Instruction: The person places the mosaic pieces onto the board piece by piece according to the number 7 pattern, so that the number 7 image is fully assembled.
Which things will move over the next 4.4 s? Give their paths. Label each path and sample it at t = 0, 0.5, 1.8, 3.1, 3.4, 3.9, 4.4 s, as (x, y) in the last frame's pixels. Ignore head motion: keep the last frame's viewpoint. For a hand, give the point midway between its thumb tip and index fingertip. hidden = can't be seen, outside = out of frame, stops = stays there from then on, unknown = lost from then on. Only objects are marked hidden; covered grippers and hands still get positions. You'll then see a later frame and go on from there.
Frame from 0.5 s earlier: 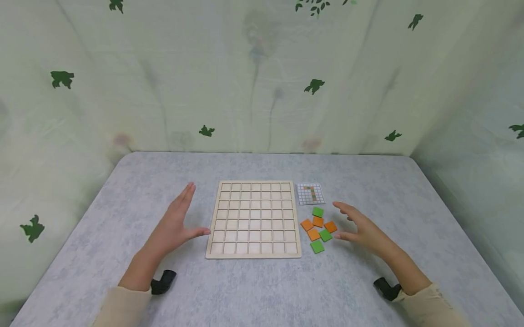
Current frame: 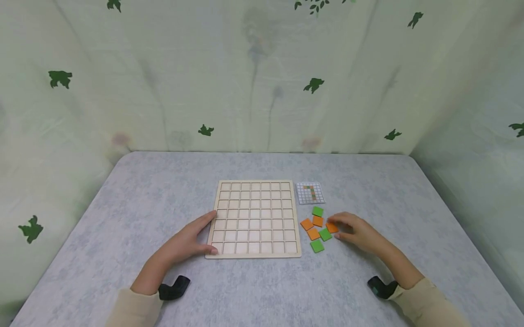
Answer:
orange square tile: (332, 227) (335, 230) (260, 182) (245, 194) stops
right hand: (323, 228) (325, 229) (252, 181) (237, 190) (249, 182) (296, 194) (308, 209)

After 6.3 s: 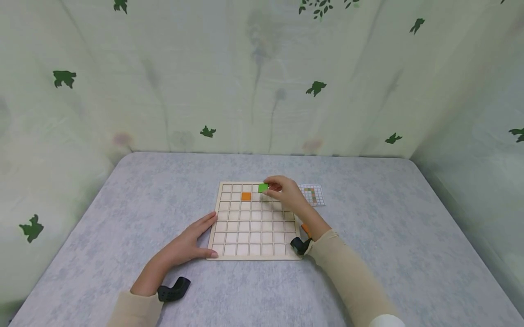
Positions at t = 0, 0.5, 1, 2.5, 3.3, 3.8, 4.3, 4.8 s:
orange square tile: (305, 228) hidden hidden (304, 224) (282, 195) (268, 192) (267, 197) (266, 196)
right hand: (257, 187) (251, 196) (251, 191) (296, 224) (273, 195) (261, 191) (258, 196) (258, 190)

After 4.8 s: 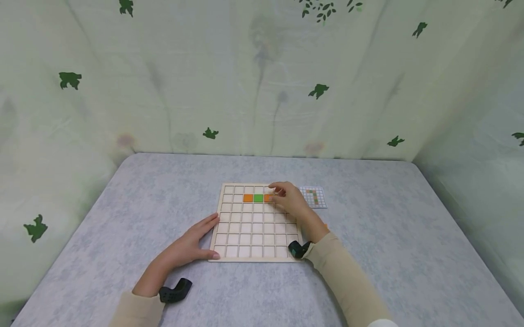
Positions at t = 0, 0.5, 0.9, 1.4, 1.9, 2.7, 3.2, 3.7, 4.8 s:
green square tile: (328, 240) (328, 240) (328, 240) (329, 243) (330, 243) (285, 193) (270, 203) (269, 208) (268, 207)
right hand: (261, 192) (283, 195) (307, 218) (317, 243) (319, 245) (275, 195) (261, 202) (259, 207) (305, 211)

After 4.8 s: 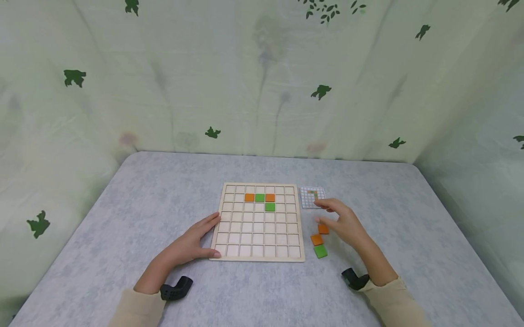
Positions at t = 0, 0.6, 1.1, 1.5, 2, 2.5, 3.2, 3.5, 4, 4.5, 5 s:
orange square tile: (323, 229) (323, 229) (315, 220) (285, 216) (273, 215) stops
green square tile: (320, 252) (320, 252) (320, 252) (320, 252) (320, 252) (320, 252) (320, 252) (320, 252) (321, 253) (315, 242) (283, 217)
right hand: (306, 211) (315, 229) (306, 221) (278, 216) (264, 214) (261, 216) (295, 219) (305, 240) (310, 255) (305, 243) (273, 218)

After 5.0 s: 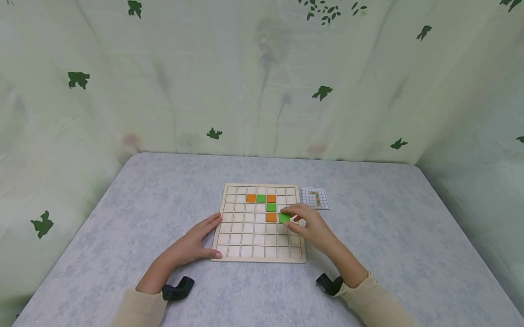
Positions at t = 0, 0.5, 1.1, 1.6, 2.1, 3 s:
green square tile: (284, 218) (269, 223) (271, 228) stops
orange square tile: (318, 240) (318, 240) (318, 240) (318, 240) (318, 240) (302, 228)
right hand: (274, 218) (260, 223) (261, 229) (279, 220) (307, 237) (295, 229)

